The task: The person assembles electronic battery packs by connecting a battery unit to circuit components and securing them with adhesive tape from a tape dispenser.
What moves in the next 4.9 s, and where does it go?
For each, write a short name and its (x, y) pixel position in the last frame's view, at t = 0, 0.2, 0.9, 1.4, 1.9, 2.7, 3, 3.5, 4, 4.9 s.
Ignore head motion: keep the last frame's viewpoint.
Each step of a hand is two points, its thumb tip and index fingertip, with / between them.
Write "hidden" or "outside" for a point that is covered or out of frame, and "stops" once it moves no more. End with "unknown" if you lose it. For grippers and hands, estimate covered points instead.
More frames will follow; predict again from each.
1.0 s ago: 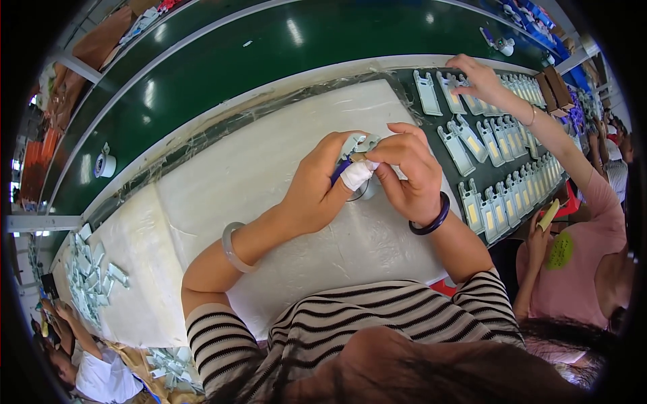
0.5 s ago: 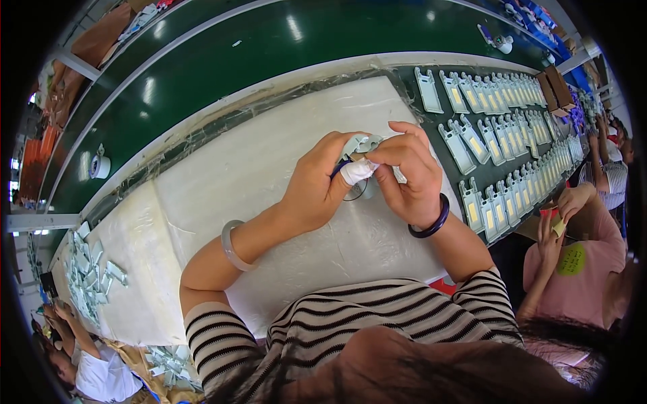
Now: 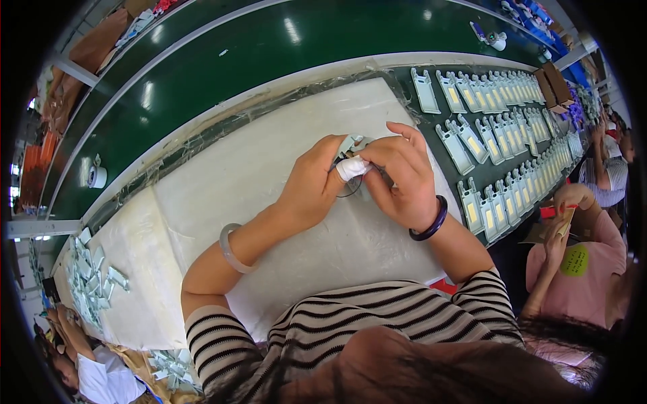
pale blue housing with purple battery and wires: (348, 155) (348, 154) (349, 152) (349, 156) (348, 157) (353, 159) (351, 154) (331, 137) (318, 137) (323, 141)
round pale blue lamp head: hidden hidden hidden hidden hidden hidden hidden (358, 167) (373, 134) (375, 133)
left hand: (354, 164)/(355, 148) (351, 165)/(355, 148) (360, 164)/(358, 146) (368, 177)/(358, 129) (369, 179)/(362, 126) (359, 171)/(364, 140) (355, 163)/(359, 143) (341, 142)/(344, 128) (328, 135)/(324, 129) (332, 136)/(328, 126)
right hand: (371, 166)/(363, 156) (373, 165)/(365, 157) (370, 165)/(365, 156) (375, 169)/(367, 161) (377, 167)/(368, 160) (375, 167)/(368, 161) (371, 165)/(366, 159) (349, 183)/(351, 127) (366, 151)/(384, 96) (363, 152)/(386, 91)

